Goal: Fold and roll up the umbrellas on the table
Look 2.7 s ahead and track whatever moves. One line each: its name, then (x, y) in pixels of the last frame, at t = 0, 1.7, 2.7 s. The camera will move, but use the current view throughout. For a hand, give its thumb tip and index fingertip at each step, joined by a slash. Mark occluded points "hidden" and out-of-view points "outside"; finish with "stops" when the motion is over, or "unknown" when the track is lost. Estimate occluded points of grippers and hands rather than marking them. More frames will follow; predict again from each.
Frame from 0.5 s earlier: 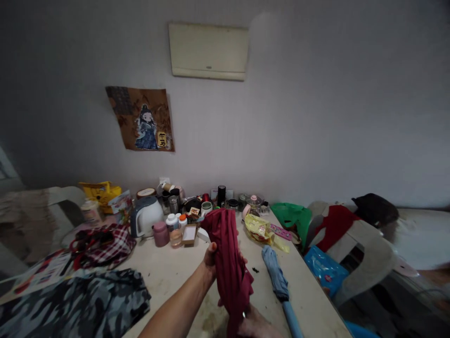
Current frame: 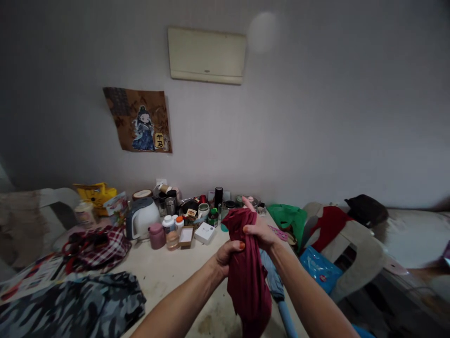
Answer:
maroon folding umbrella: (247, 269) (257, 261) (250, 263)
left hand: (243, 247)/(252, 247) (268, 282)/(272, 248) (259, 271)/(256, 260)
right hand: (243, 230)/(238, 203) (257, 222)/(266, 201) (246, 225)/(252, 217)

